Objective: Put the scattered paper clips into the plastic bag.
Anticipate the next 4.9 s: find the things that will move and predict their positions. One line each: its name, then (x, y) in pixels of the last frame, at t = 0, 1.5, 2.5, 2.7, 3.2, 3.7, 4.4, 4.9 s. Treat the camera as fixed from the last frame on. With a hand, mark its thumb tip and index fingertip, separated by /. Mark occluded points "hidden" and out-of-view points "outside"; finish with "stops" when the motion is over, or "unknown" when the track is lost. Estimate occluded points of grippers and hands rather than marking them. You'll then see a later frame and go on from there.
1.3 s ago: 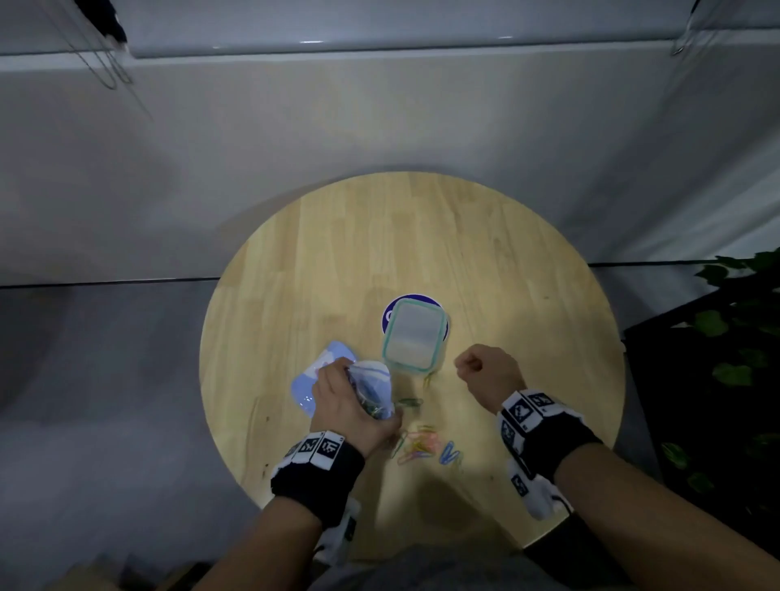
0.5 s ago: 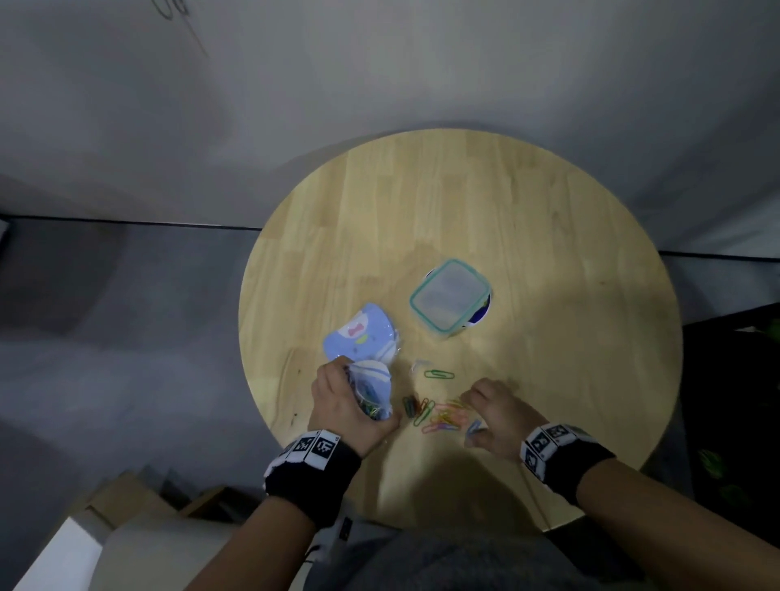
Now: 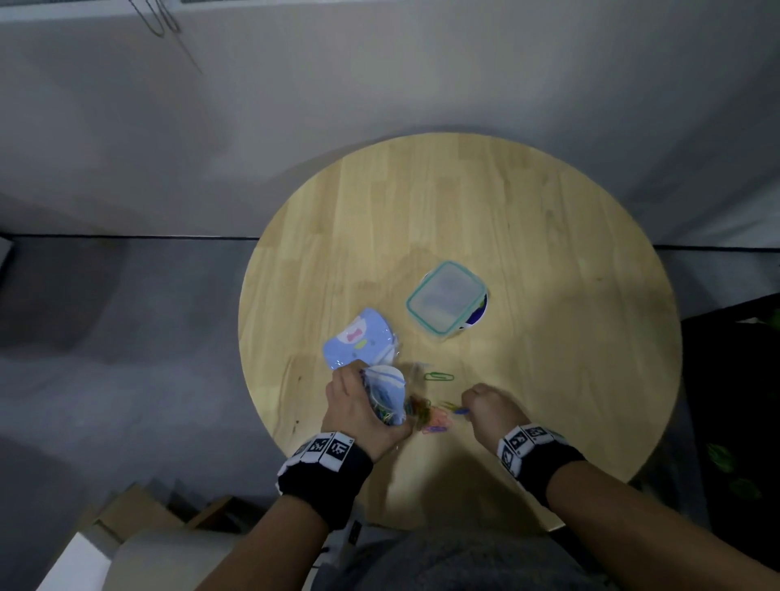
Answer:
small clear and blue zip bag: (386, 394) (350, 398) (398, 406) (414, 400) (431, 386) (375, 392) (370, 401) (416, 388)
bunch of colorful paper clips: (439, 416) (427, 415) (453, 410) (445, 394) (433, 404) (422, 412) (422, 414) (451, 388)
left hand: (405, 420)/(367, 373) (373, 423)/(333, 375) (413, 434)/(379, 384) (424, 427)/(396, 383) (454, 403)/(416, 353) (395, 417)/(361, 374) (387, 429)/(351, 382) (426, 417)/(396, 364)
right hand: (473, 410)/(467, 405) (443, 378)/(409, 367) (466, 408)/(470, 408) (456, 391)/(458, 392) (432, 362)/(434, 374) (441, 414)/(456, 390) (428, 416)/(424, 408) (457, 400)/(451, 393)

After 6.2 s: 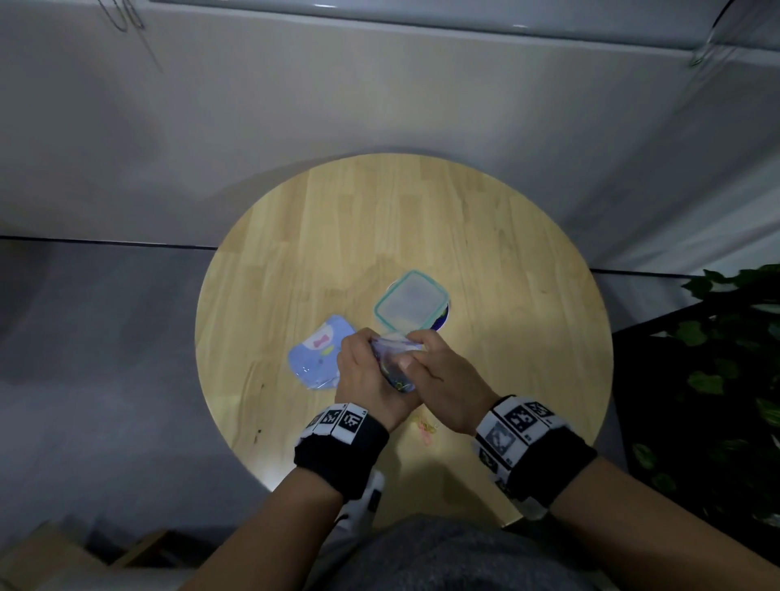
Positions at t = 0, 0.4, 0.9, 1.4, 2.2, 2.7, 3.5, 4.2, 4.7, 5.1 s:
small clear and blue zip bag: (394, 362) (380, 349) (354, 373) (351, 380) (370, 384) (388, 375) (359, 390) (332, 395) (324, 397) (323, 405)
bunch of colorful paper clips: hidden (380, 357) (354, 380) (350, 386) (368, 390) (388, 380) (356, 396) (329, 401) (322, 402) (322, 410)
left hand: (418, 382)/(377, 338) (406, 366)/(361, 327) (379, 395)/(330, 354) (373, 402)/(330, 362) (390, 408)/(350, 365) (416, 398)/(369, 350) (380, 416)/(339, 367) (353, 419)/(310, 372) (346, 420)/(302, 374) (346, 428)/(301, 383)
right hand: (403, 357)/(399, 352) (395, 342)/(385, 347) (438, 438)/(427, 401) (416, 434)/(432, 406) (423, 391)/(424, 388) (402, 350)/(396, 348) (429, 426)/(422, 413) (414, 416)/(415, 400) (408, 416)/(399, 409) (399, 433)/(388, 408)

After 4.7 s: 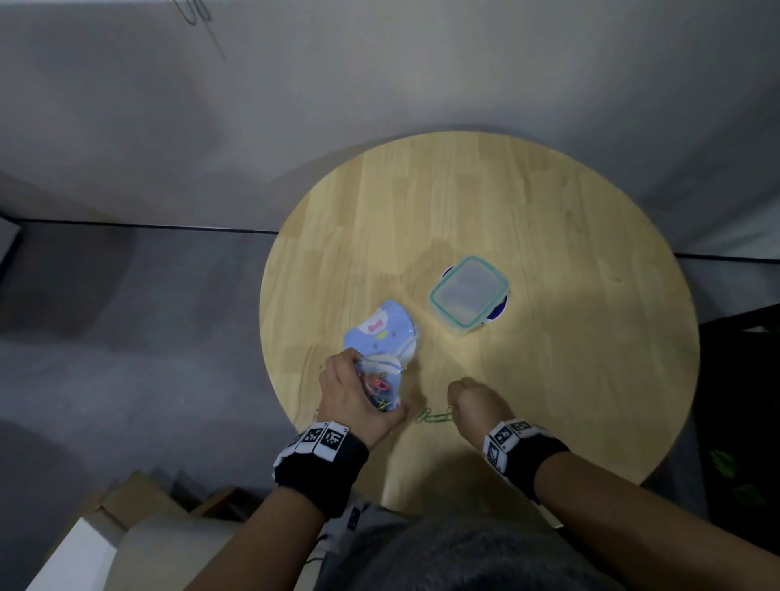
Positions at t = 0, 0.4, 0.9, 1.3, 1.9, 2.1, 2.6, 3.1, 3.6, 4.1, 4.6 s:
small clear and blue zip bag: (380, 383) (379, 390) (382, 391) (374, 390) (379, 386) (377, 385) (380, 385) (380, 383) (370, 397) (377, 399) (379, 399)
bunch of colorful paper clips: (378, 388) (378, 395) (381, 396) (374, 395) (378, 391) (376, 389) (379, 391) (378, 388) (368, 403) (374, 404) (377, 403)
left hand: (401, 406)/(360, 359) (402, 414)/(358, 367) (404, 415)/(360, 369) (396, 415)/(353, 371) (401, 411)/(357, 366) (398, 409)/(355, 365) (401, 410)/(361, 364) (398, 408)/(359, 361) (394, 420)/(352, 375) (398, 422)/(358, 379) (397, 422)/(359, 379)
right hand: (463, 405)/(453, 398) (453, 421)/(441, 396) (460, 421)/(447, 408) (472, 410)/(462, 407) (456, 415)/(457, 410) (457, 423)/(454, 406) (468, 425)/(462, 408) (446, 413)/(425, 398) (425, 406)/(419, 401) (441, 436)/(433, 441) (434, 426)/(432, 442)

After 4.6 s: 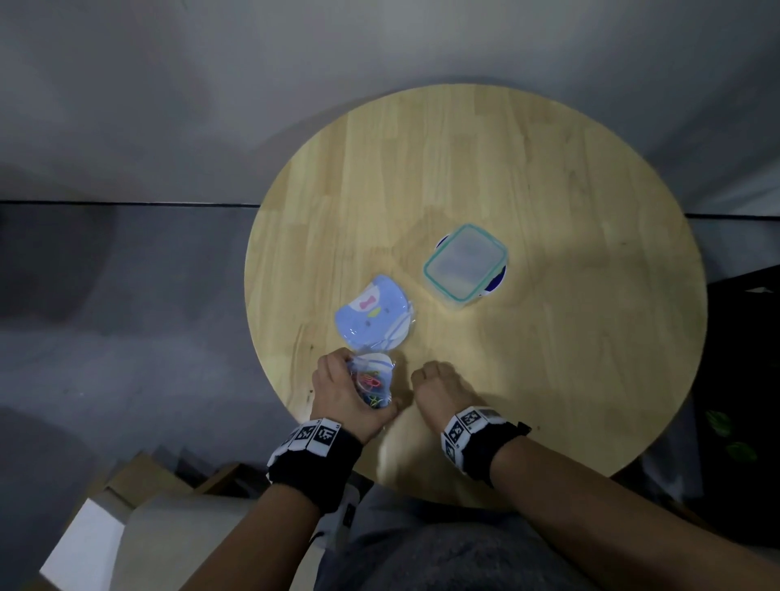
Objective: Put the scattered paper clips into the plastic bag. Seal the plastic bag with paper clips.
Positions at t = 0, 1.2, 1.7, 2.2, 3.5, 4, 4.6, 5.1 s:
small clear and blue zip bag: (373, 379) (398, 350) (366, 387) (402, 344) (489, 333) (497, 341) (505, 320) (499, 317)
bunch of colorful paper clips: (370, 384) (398, 355) (364, 391) (401, 350) (492, 343) (499, 362) (503, 340) (499, 338)
green paper clip: hidden hidden (415, 377) (408, 329) hidden hidden hidden hidden
left hand: (393, 403)/(351, 359) (440, 369)/(382, 326) (400, 407)/(346, 366) (441, 365)/(383, 317) (477, 348)/(486, 320) (493, 336)/(494, 318) (501, 294)/(491, 287) (489, 293)/(493, 289)
right hand: (431, 405)/(429, 420) (458, 312)/(451, 316) (431, 373)/(422, 365) (416, 337)/(417, 334) (491, 319)/(474, 278) (484, 318)/(474, 325) (507, 313)/(495, 268) (502, 312)/(484, 302)

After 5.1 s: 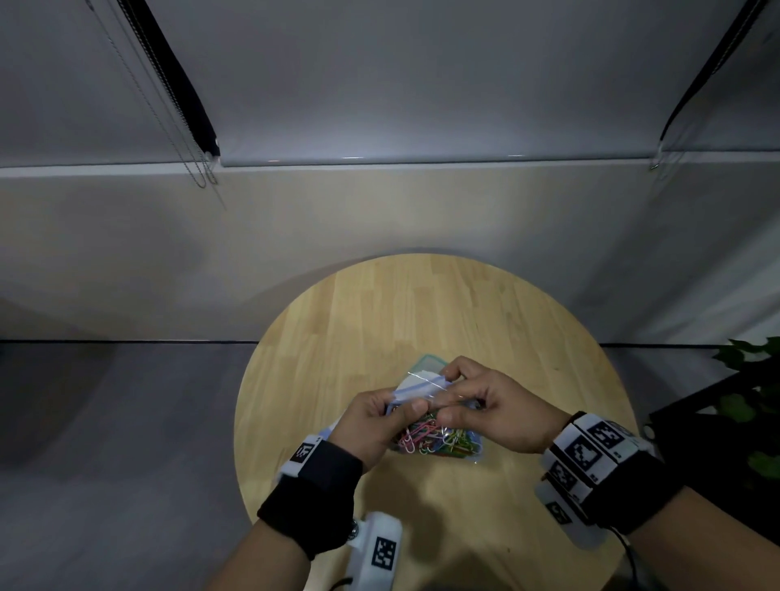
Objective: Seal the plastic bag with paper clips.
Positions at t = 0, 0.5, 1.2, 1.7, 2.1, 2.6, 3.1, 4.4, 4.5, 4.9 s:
small clear and blue zip bag: (435, 420) (442, 417) (439, 412) (434, 401) (430, 395) (435, 412) (442, 438) (451, 443) (455, 445) (454, 437)
bunch of colorful paper clips: (436, 437) (442, 432) (441, 430) (435, 417) (433, 406) (437, 423) (444, 447) (451, 452) (456, 455) (455, 445)
left hand: (424, 401)/(433, 401) (430, 394)/(438, 401) (434, 391)/(436, 391) (422, 377)/(433, 378) (418, 371)/(426, 372) (445, 384)/(439, 387) (448, 404)/(445, 408) (435, 412)/(431, 420) (441, 414)/(436, 423) (433, 406)/(434, 410)
right hand: (437, 416)/(424, 409) (451, 408)/(448, 406) (439, 408)/(420, 380) (435, 395)/(420, 383) (451, 369)/(454, 372) (457, 378)/(458, 387) (450, 404)/(455, 411) (451, 416)/(457, 421) (446, 414)/(452, 419) (446, 409)/(457, 415)

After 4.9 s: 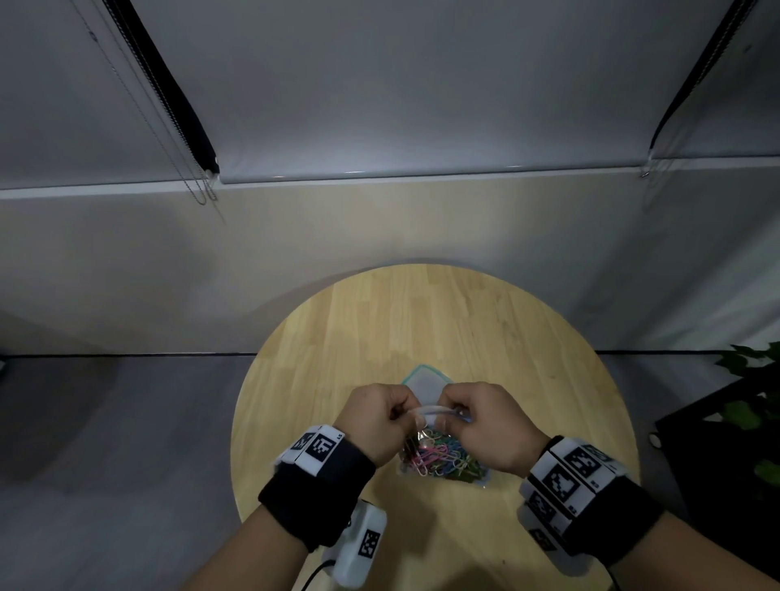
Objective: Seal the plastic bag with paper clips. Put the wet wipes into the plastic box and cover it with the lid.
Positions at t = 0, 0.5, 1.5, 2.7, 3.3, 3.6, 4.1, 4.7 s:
small clear and blue zip bag: (440, 447) (443, 446) (478, 441) (475, 423) stops
blue wet wipes packet: (365, 460) (365, 460) (365, 460) (365, 460) (365, 460) (350, 433) (359, 431) (424, 452)
clear lid with teal rim: (425, 381) (425, 381) (419, 407) (429, 474) (419, 483) (421, 478) (473, 487) (498, 553)
clear plastic box: hidden hidden (419, 416) (431, 483) (425, 490) stops
bunch of colorful paper clips: (440, 456) (443, 454) (472, 445) hidden hidden hidden (473, 437) (473, 437)
left hand: (419, 417)/(421, 420) (418, 414)/(416, 420) (426, 460)/(411, 417) (425, 515)/(420, 534) (375, 472)/(359, 505) (358, 453)/(332, 421) (347, 440)/(343, 438) (414, 472)/(409, 460)
right hand: (432, 419)/(441, 425) (435, 417)/(442, 421) (490, 430)/(495, 424) (433, 448)/(433, 428) (442, 471)/(455, 453) (449, 480)/(453, 455) (505, 413)/(491, 464) (438, 468)/(434, 489)

